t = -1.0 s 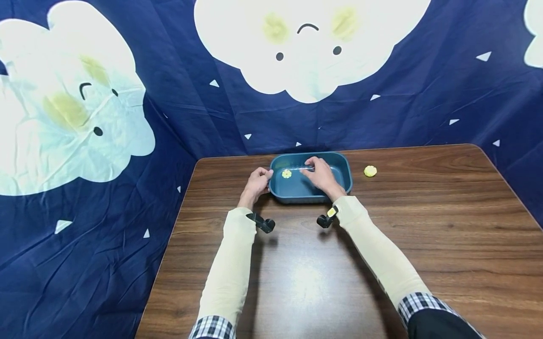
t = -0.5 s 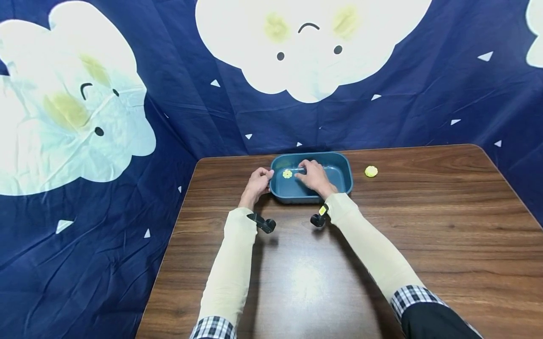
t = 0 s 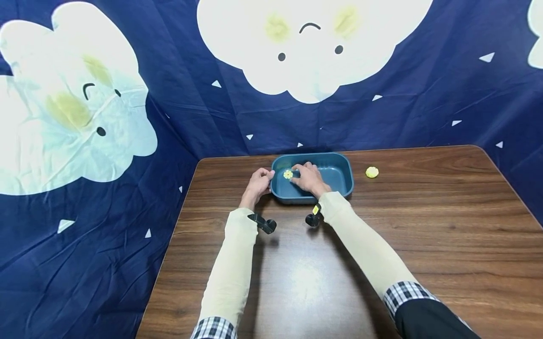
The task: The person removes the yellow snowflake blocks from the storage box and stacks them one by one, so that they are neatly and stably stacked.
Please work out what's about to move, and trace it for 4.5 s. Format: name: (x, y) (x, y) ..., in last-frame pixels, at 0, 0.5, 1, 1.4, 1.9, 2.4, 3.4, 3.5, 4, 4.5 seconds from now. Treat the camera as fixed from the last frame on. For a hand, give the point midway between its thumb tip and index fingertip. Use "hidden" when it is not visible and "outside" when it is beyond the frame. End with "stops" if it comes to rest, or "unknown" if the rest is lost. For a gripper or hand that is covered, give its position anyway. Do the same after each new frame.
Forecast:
yellow snowflake block: (288, 174) (288, 176) (293, 182) (293, 184) (298, 181) (307, 172) (348, 159) (353, 158) (369, 163) (373, 169)
right hand: (284, 175) (281, 177) (287, 183) (289, 181) (294, 179) (304, 170) (348, 157) (353, 157) (369, 162) (374, 168)

